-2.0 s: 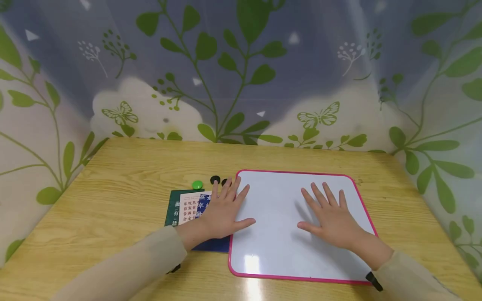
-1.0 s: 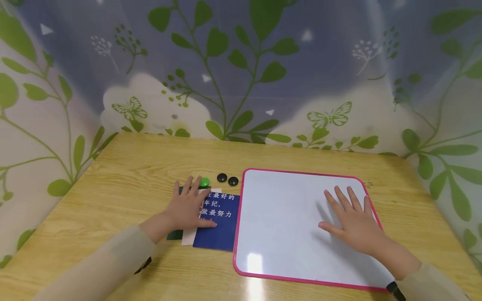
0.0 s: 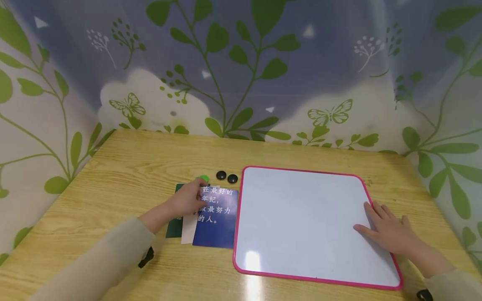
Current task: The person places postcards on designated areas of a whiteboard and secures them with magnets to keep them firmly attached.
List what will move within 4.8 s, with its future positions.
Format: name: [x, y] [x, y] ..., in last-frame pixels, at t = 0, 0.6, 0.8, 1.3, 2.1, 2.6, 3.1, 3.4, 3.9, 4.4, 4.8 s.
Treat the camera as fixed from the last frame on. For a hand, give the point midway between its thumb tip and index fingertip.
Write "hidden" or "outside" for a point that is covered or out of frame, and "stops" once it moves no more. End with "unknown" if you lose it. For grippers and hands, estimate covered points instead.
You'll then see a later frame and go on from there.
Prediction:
blue postcard: [216, 217] [215, 214] [217, 211] [234, 209] [257, 214] [260, 218] [261, 218] [261, 218] [261, 217] [262, 215] [261, 213]
left hand: [209, 192] [202, 186] [204, 183] [220, 182] [243, 187] [247, 186] [231, 175] [225, 175] stops

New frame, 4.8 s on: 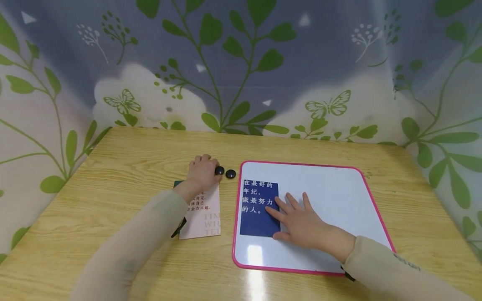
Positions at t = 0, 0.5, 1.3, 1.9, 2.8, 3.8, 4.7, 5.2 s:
round black magnet: [219, 171] [220, 170] [248, 173] [260, 176] stops
left hand: [221, 170] [222, 169] [247, 172] [260, 175] [261, 177] [214, 183] [192, 193] [191, 193]

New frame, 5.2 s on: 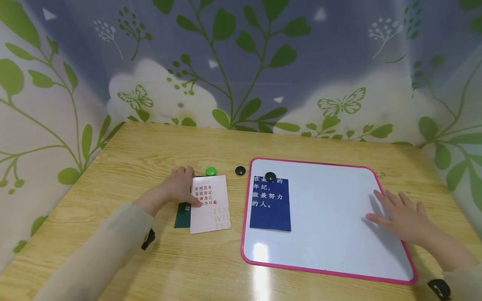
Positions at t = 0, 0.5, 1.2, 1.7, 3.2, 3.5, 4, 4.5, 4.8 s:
pale pink postcard: [210, 204] [209, 203] [212, 201] [233, 199] [309, 206] [314, 208] [317, 210] stops
left hand: [201, 188] [197, 181] [199, 178] [218, 175] [288, 180] [294, 182] [296, 183] [273, 167] [244, 163]
right hand: [363, 200] [366, 206] [367, 207] [367, 207] [366, 207] [367, 207] [367, 208] [354, 206] [331, 211]

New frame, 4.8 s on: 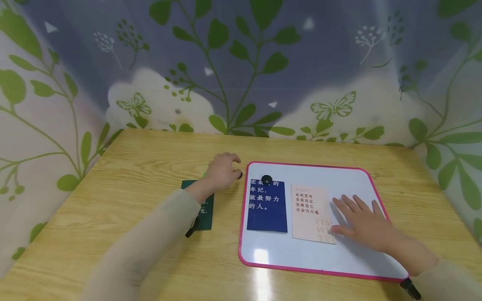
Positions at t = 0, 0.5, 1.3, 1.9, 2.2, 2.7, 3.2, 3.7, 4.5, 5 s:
round green magnet: [208, 175] [208, 175] [208, 175] [208, 175] [216, 173] [235, 173] [268, 171] [298, 174] [308, 181] [309, 184]
left hand: [241, 166] [209, 169] [210, 174] [211, 174] [219, 172] [237, 172] [267, 170] [295, 173] [305, 179] [307, 182]
right hand: [326, 212] [311, 221] [312, 218] unknown

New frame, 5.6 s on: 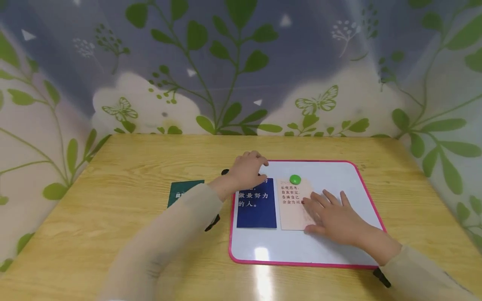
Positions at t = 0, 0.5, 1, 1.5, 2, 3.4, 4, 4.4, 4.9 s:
dark green postcard: [180, 192] [180, 192] [180, 192] [179, 205] [181, 203] [249, 183] [307, 188] [327, 196] [339, 200]
left hand: [266, 170] [213, 178] [185, 191] [184, 191] [175, 184] [229, 161] [284, 164] [307, 170] [318, 174]
right hand: [301, 210] [317, 200] [333, 201] [345, 200] [351, 202] [351, 202] [351, 203] [351, 203] [359, 201]

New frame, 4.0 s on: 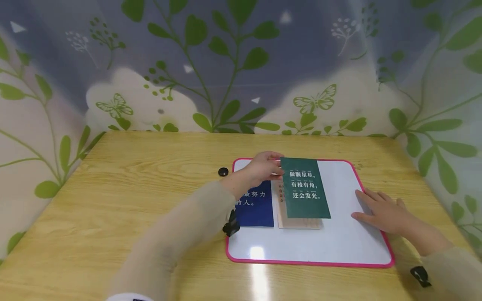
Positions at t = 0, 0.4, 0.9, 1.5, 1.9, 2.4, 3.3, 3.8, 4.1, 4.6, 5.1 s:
dark green postcard: [304, 187] [324, 195] [336, 200] stops
round black magnet: [223, 171] [223, 171] [223, 171] [223, 171] [223, 171] [223, 171] [223, 168] [233, 164] [253, 162] [304, 165] [333, 174]
left hand: [282, 163] [304, 169] [315, 173] [271, 153] [231, 162] [224, 171] [226, 168] [235, 164] [254, 163] [302, 165] [329, 173]
right hand: [348, 202] [348, 202] [356, 200] [342, 204] [335, 209] [338, 213] stops

